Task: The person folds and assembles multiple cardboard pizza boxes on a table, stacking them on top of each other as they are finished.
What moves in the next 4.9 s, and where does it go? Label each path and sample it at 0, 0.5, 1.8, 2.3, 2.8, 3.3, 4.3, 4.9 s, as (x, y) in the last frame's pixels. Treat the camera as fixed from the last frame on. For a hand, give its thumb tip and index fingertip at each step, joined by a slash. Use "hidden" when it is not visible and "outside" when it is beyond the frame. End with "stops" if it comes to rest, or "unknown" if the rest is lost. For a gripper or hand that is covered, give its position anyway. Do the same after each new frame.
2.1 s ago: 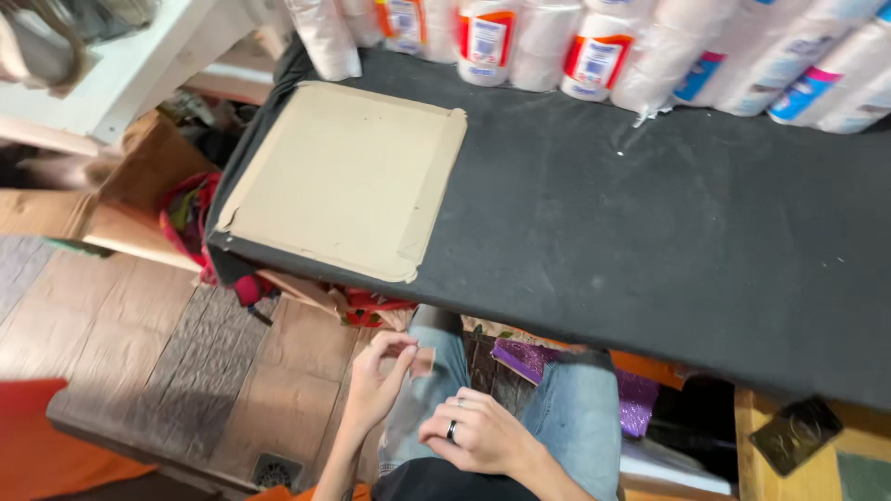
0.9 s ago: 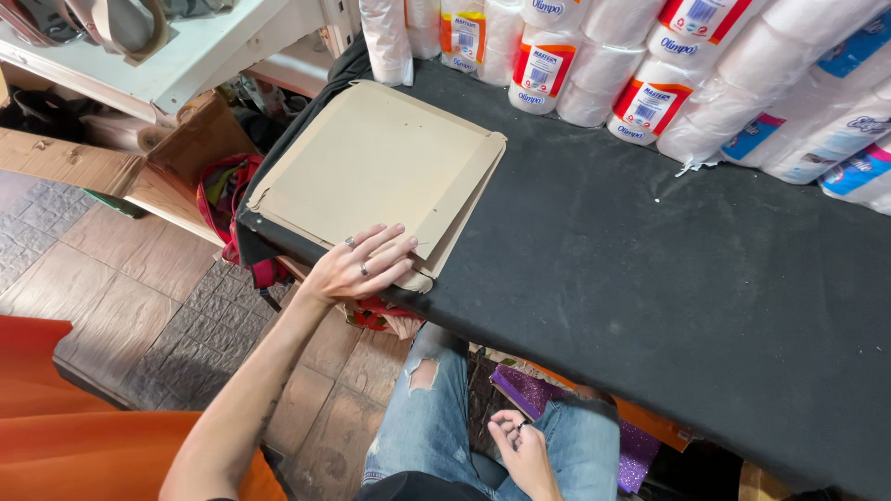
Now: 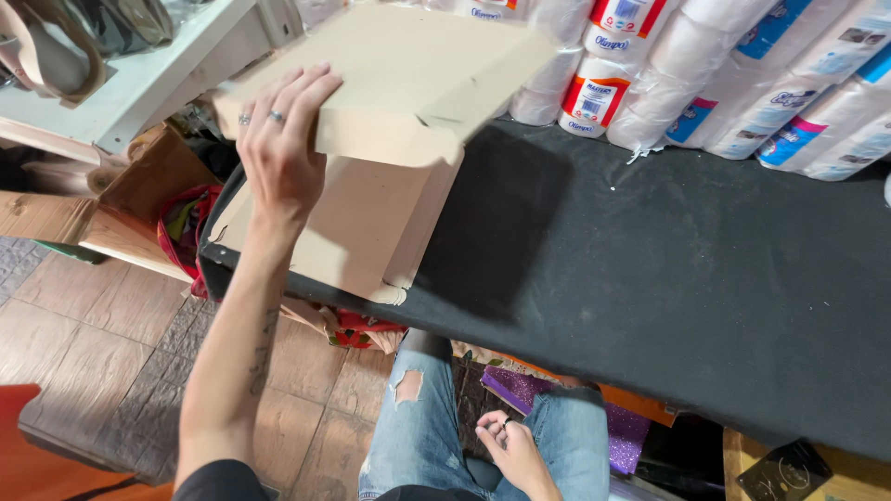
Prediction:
brown cardboard pizza box: (390, 77) (466, 179) (543, 221) (549, 225) (574, 238) (582, 229) (624, 238) (564, 227)
left hand: (342, 107)/(352, 92) (433, 259)/(411, 266) (535, 289)/(529, 292) (477, 281)/(491, 273) (528, 306)/(522, 301) (574, 308)/(578, 303) (538, 275)/(538, 263) (572, 305)/(556, 303)
right hand: (479, 428)/(478, 430) (486, 425)/(486, 427) (633, 326)/(636, 322) (641, 317)/(642, 314) (580, 347)/(586, 322) (605, 344)/(613, 350) (652, 352)/(688, 320) (601, 340)/(611, 342)

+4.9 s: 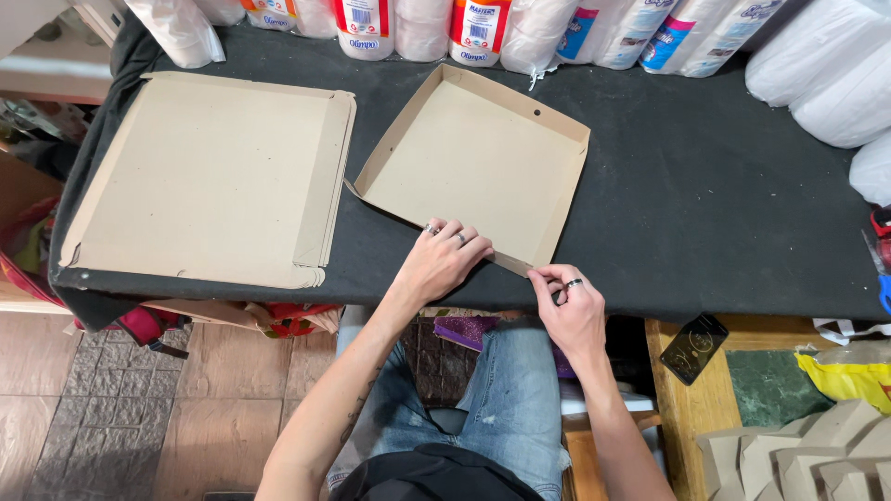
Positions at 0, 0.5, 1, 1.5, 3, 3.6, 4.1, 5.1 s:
brown cardboard pizza box: (473, 170) (471, 170) (495, 172) (502, 169) (517, 183) (701, 111) (758, 176) (661, 192)
left hand: (495, 248)/(480, 250) (488, 246)/(474, 251) (358, 234)/(401, 202) (481, 253)/(469, 241) (487, 296)/(487, 288) (533, 241)/(551, 234) (684, 248)/(652, 216) (331, 291)/(337, 277)
right hand: (529, 276)/(538, 276) (524, 272)/(529, 274) (587, 253)/(588, 242) (491, 289)/(501, 266) (613, 263)/(639, 242) (707, 277)/(697, 249) (810, 241)/(813, 262) (708, 244)/(695, 252)

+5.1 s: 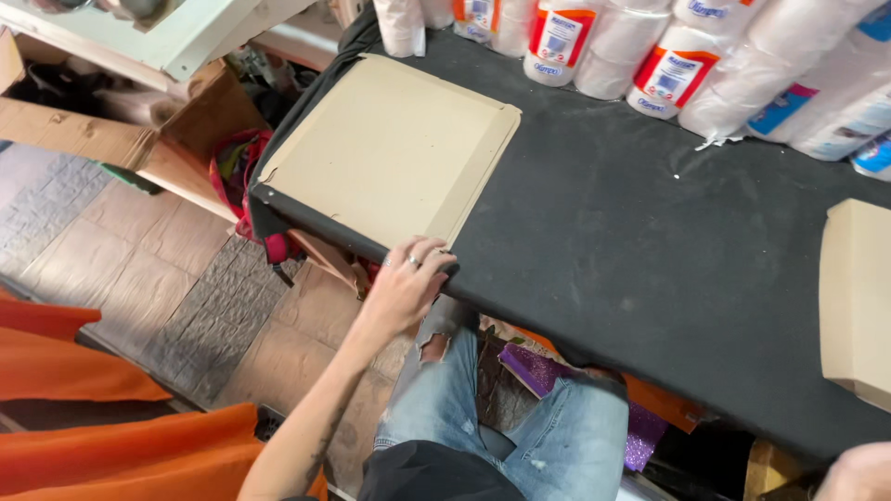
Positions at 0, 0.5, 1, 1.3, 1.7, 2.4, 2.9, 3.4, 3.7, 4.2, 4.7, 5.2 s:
brown cardboard pizza box with dark spots: (390, 150) (390, 150) (385, 152) (390, 151) (383, 112) (548, 196) (571, 220) (583, 198) stops
left hand: (447, 274)/(457, 265) (429, 269)/(421, 250) (414, 265)/(438, 267) (382, 222)/(408, 224) (354, 129)/(375, 108) (497, 235)/(465, 230) (546, 303)/(538, 307) (555, 280)/(564, 262) (558, 284)/(566, 261) (518, 261)/(539, 239) (467, 226)/(479, 222) (466, 227)/(487, 231)
right hand: (880, 383)/(856, 386) (431, 292)/(433, 257) (433, 289)/(439, 270) (434, 287)/(432, 261) (434, 288)/(426, 258) (549, 335)/(601, 301) (658, 370)/(670, 347) (665, 324)/(674, 327) (654, 312)/(659, 312) (654, 313)/(656, 309) (649, 312)/(647, 308) (667, 318)/(671, 314)

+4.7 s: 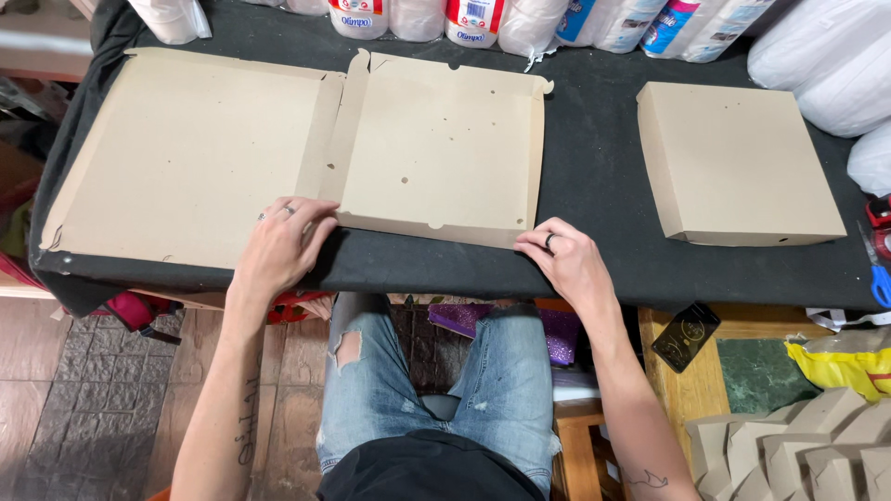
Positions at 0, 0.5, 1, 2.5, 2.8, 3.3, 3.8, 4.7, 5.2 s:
brown cardboard pizza box with dark spots: (439, 147) (434, 154) (464, 156) (491, 172) (486, 155) (474, 148) (500, 155) (473, 148) (509, 184)
left hand: (324, 219)/(336, 211) (320, 222)/(345, 218) (425, 235)/(413, 220) (435, 235)/(425, 222) (483, 241)/(469, 236) (467, 228)/(468, 230) (408, 210)/(412, 202) (489, 234)/(476, 237) (561, 272)/(561, 272)
right hand: (522, 242)/(519, 239) (537, 242)/(539, 238) (484, 271)/(489, 251) (538, 258)/(559, 223) (510, 272)/(513, 272) (506, 257)/(511, 254) (580, 239)/(590, 211) (508, 249)/(509, 248) (623, 245)/(615, 236)

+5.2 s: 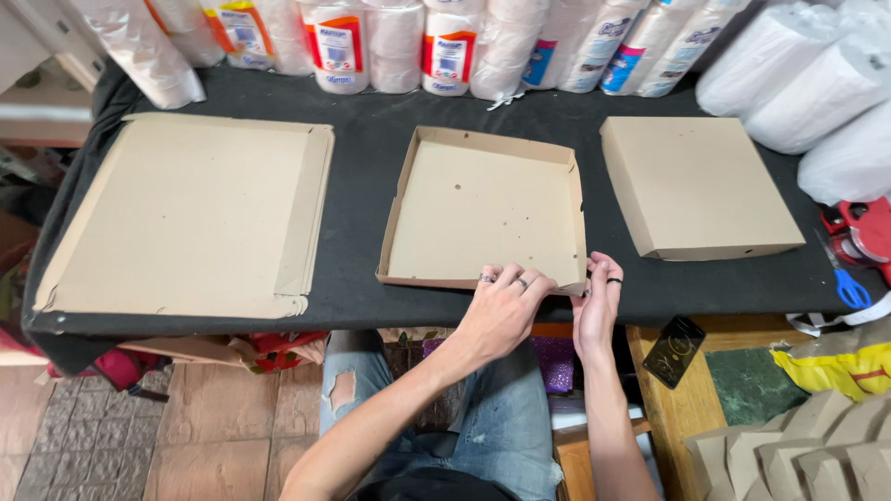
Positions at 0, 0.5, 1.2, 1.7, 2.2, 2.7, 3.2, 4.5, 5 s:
brown cardboard pizza box with dark spots: (484, 212) (622, 142) (728, 176) (722, 177) (714, 185) stops
brown cardboard pizza box: (191, 213) (191, 213) (191, 213) (191, 213) (191, 213) (191, 213) (201, 211) (421, 178) (443, 205)
left hand: (544, 292)/(545, 292) (505, 223)/(497, 198) (623, 208)/(619, 173) (591, 234)/(572, 188) (301, 320)/(299, 296) (300, 327)/(277, 308) (273, 301)/(291, 287) (353, 254)/(325, 259) (481, 320)/(479, 306)
right hand: (600, 263)/(592, 256) (648, 257)/(633, 255) (785, 228)/(807, 235) (753, 266)/(790, 273) (458, 305)/(465, 305) (306, 335)/(297, 313) (308, 335)/(303, 312) (510, 301)/(531, 273) (543, 302)/(543, 296)

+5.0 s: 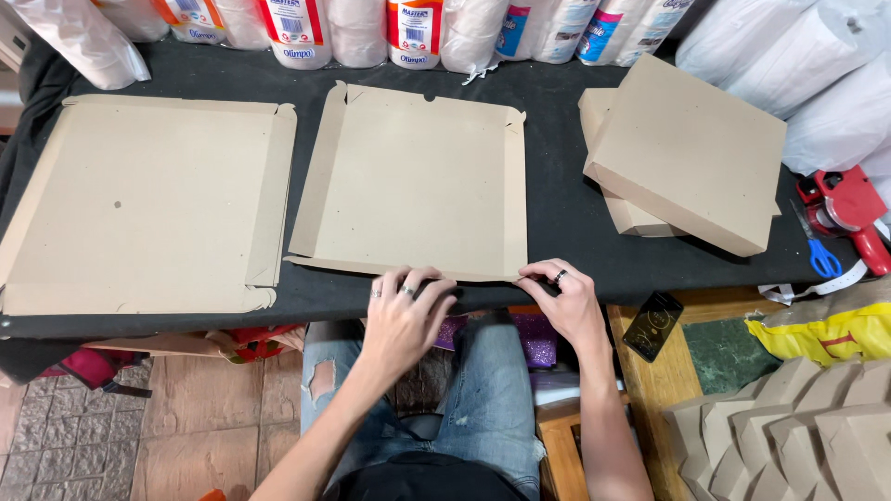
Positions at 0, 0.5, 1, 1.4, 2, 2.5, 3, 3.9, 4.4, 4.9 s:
brown cardboard pizza box: (414, 184) (411, 174) (410, 172) (436, 176) (440, 166) (436, 164) (437, 165) (437, 161) (451, 165) (437, 178)
left hand: (454, 302)/(453, 287) (445, 251)/(451, 246) (442, 254)/(447, 253) (328, 236)/(356, 229) (454, 258)/(440, 252) (463, 254)/(449, 257) (466, 261)/(460, 266) (434, 243)/(443, 240) (344, 216)/(359, 209) (462, 270)/(447, 260)
right hand: (518, 281)/(517, 274) (507, 264)/(506, 260) (499, 262)/(498, 259) (544, 242)/(546, 229) (470, 290)/(473, 281) (492, 271)/(493, 274) (495, 275)/(499, 276) (489, 269)/(489, 268) (527, 270)/(542, 232) (465, 302)/(474, 289)

